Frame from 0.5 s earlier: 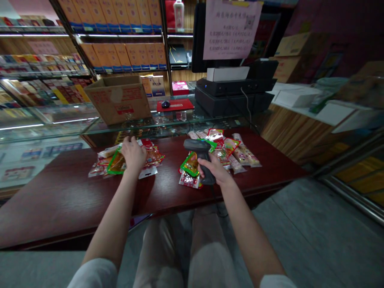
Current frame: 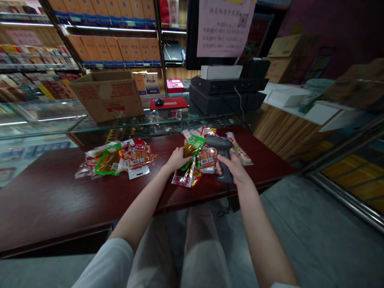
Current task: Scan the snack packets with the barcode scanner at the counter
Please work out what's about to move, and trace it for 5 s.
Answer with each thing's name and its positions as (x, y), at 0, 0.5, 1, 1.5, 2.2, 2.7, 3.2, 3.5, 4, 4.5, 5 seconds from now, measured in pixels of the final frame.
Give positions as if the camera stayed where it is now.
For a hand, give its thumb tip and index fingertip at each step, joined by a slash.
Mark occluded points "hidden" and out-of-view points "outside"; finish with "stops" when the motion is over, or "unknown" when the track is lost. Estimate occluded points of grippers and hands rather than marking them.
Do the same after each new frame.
gray barcode scanner: (223, 153) (199, 153) (171, 156) (191, 148) (218, 147) (189, 155) (185, 151) (210, 141) (222, 148) (199, 149) (180, 150)
green-edged snack packet: (193, 149) (156, 142) (131, 143) (122, 141) (125, 154) stops
clear snack packet with red top: (208, 159) (208, 159) hidden hidden (188, 148) (173, 149) (158, 151) (149, 152) (136, 142) stops
silver packet of dark snack: (184, 174) (184, 174) (184, 174) (184, 174) (184, 174) (184, 174) (184, 174) (184, 174) (182, 165) (157, 146) (156, 154)
left hand: (193, 158)/(187, 151) (155, 139)/(163, 137) (133, 136)/(145, 136) (133, 148)/(131, 146) (178, 146)/(176, 145) unknown
right hand: (216, 156)/(218, 154) (192, 156)/(194, 157) (165, 158)/(168, 159) (185, 150)/(187, 150) (212, 148)/(213, 146) (182, 158)/(187, 157) (179, 154)/(182, 152) (203, 139)/(205, 139) (217, 149)/(217, 147) (193, 151)/(194, 151) (173, 151)/(176, 151)

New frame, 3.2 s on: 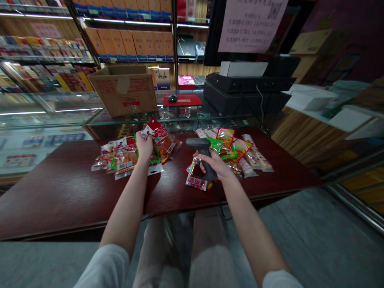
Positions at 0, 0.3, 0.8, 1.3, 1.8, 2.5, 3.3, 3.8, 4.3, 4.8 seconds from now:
gray barcode scanner: (203, 152) (231, 143) (244, 151) (218, 150) (197, 150) (242, 145) (216, 151) (194, 150) (227, 148) (231, 150)
clear snack packet with red top: (173, 149) (164, 150) (151, 139) (151, 139) (151, 139) (151, 139) hidden hidden hidden hidden
silver packet of dark snack: (196, 173) (196, 173) (198, 166) (173, 145) (170, 152) (141, 152) stops
green-edged snack packet: (215, 146) (215, 146) (215, 146) (215, 146) (215, 146) (216, 153) (171, 127) (155, 140) (163, 146) (163, 146)
small red-edged orange snack packet: hidden (212, 176) (212, 176) (212, 176) (212, 176) (212, 176) (212, 176) (212, 176) (199, 177) (182, 144)
right hand: (197, 154)/(199, 153) (224, 141)/(225, 140) (239, 152)/(237, 151) (212, 153)/(212, 153) (191, 151)/(193, 151) (236, 147)/(236, 147) (210, 154)/(212, 154) (188, 152)/(189, 153) (220, 150)/(222, 150) (224, 153)/(224, 152)

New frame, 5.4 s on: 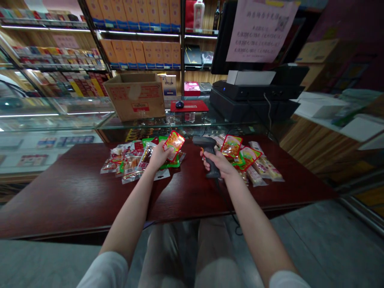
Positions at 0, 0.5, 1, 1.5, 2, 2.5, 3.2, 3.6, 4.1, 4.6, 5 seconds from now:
gray barcode scanner: (208, 151) (232, 143) (249, 147) (249, 149) (244, 145) (241, 147) (231, 149) (210, 155) (217, 144) (225, 141) (231, 146)
small red-edged orange snack packet: (173, 145) (184, 159) (187, 156) stops
long white packet of dark snack: hidden hidden hidden hidden (218, 143) (220, 140) (189, 144) (172, 152) (162, 157) (147, 164) (147, 164)
left hand: (171, 148)/(170, 147) (187, 151)/(185, 145) (212, 160)/(205, 154) (211, 155)/(211, 148) (215, 156)/(216, 151) (214, 138)/(219, 133) (174, 142)/(178, 139) (159, 150)/(163, 148) (155, 155)/(157, 142) (185, 167)/(183, 162) (209, 151)/(197, 147)
right hand: (203, 152)/(204, 151) (227, 143)/(227, 142) (245, 148)/(244, 146) (245, 150)/(242, 148) (238, 146)/(239, 146) (236, 145)/(234, 145) (224, 151)/(224, 150) (204, 158)/(206, 158) (211, 146)/(212, 146) (219, 142)/(219, 142) (226, 140)/(225, 141)

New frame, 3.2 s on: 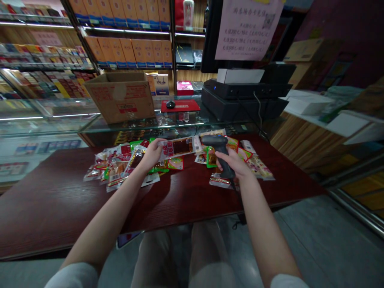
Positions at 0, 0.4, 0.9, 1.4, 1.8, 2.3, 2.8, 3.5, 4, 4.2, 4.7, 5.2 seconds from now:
gray barcode scanner: (220, 150) (200, 157) (206, 146) (215, 142) (222, 146) (223, 147) (204, 151) (237, 141) (245, 140) (244, 140) (223, 145) (209, 152)
long white packet of dark snack: (178, 146) (160, 156) (149, 162) (132, 170) stops
pale snack stick packet: hidden hidden (196, 146) (196, 146) (198, 144) (193, 142) (167, 142) (167, 147) (171, 149) stops
pale snack stick packet: (215, 134) (215, 134) (215, 134) (215, 134) (215, 134) (215, 134) (215, 134) (215, 134) (217, 132) (217, 131) (193, 143) (171, 149)
left hand: (163, 144)/(167, 142) (147, 154)/(152, 151) (142, 159)/(144, 145) (175, 170)/(174, 164) (200, 152)/(188, 149) (189, 152)/(185, 146) (160, 154)/(161, 143) (163, 157)/(162, 147) (206, 139)/(207, 133) (206, 139)/(205, 135) (182, 152)/(180, 144) (165, 156)/(164, 150)
right hand: (213, 153)/(214, 152) (193, 161)/(195, 160) (200, 148)/(201, 148) (209, 143)/(209, 143) (216, 141)/(216, 142) (217, 142)/(218, 142) (201, 154)/(197, 153) (233, 140)/(231, 140) (241, 138)/(239, 139) (240, 139)/(239, 139) (221, 146)/(219, 147) (207, 155)/(206, 156)

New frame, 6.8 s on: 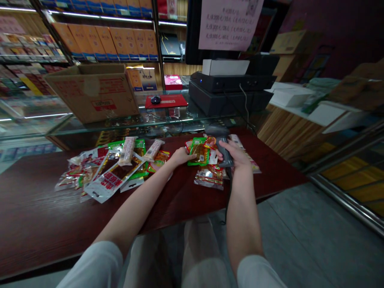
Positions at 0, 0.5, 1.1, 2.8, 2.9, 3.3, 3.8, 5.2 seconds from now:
gray barcode scanner: (222, 142) (204, 146) (190, 152) (229, 156) (229, 157) (214, 158) (193, 165) (229, 160)
green-edged snack packet: (199, 151) (156, 141) (142, 141) (146, 161) stops
red-edged orange snack packet: (210, 144) (210, 144) hidden (196, 147) (191, 148) (170, 142) (155, 146) (118, 163)
left hand: (196, 157)/(188, 158) (153, 145)/(148, 142) (140, 146)/(136, 143) (193, 151)/(189, 144) (189, 148)/(186, 142) (172, 147)/(169, 140) (166, 149)/(160, 142) (190, 161)/(191, 152)
right hand: (218, 142)/(219, 142) (200, 147)/(200, 147) (189, 156)/(188, 156) (224, 157)/(225, 156) (224, 158)/(223, 157) (208, 160)/(211, 157) (186, 168)/(190, 166) (222, 161)/(224, 158)

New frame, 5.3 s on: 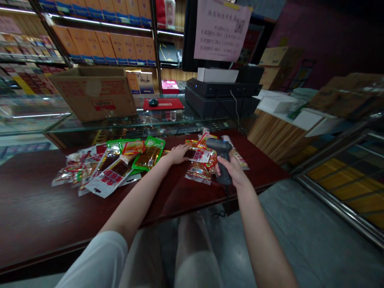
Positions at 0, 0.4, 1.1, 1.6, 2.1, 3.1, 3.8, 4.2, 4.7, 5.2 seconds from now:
gray barcode scanner: (222, 155) (222, 156) (198, 163) (196, 164) (210, 155) (228, 157) (218, 158) (179, 164) (182, 161) (212, 153)
white packet of dark snack: (197, 155) (196, 158) (159, 139) (157, 138) (148, 149) (131, 149) stops
red and yellow snack packet: hidden hidden (180, 156) (180, 156) (180, 156) (191, 151) (155, 140) (141, 143) (140, 144) hidden
left hand: (190, 161)/(191, 149) (193, 161)/(189, 153) (165, 142)/(163, 140) (157, 144)/(154, 132) (172, 161)/(170, 153) (186, 158)/(180, 150) (155, 143)/(157, 139) (144, 147)/(147, 143) (144, 147)/(147, 142) (136, 152)/(139, 148)
right hand: (216, 156)/(218, 154) (216, 157)/(217, 156) (192, 166)/(194, 165) (189, 166)/(190, 164) (204, 157)/(208, 156) (223, 157)/(224, 158) (211, 160)/(212, 161) (174, 166)/(174, 166) (177, 162)/(176, 161) (207, 154)/(208, 154)

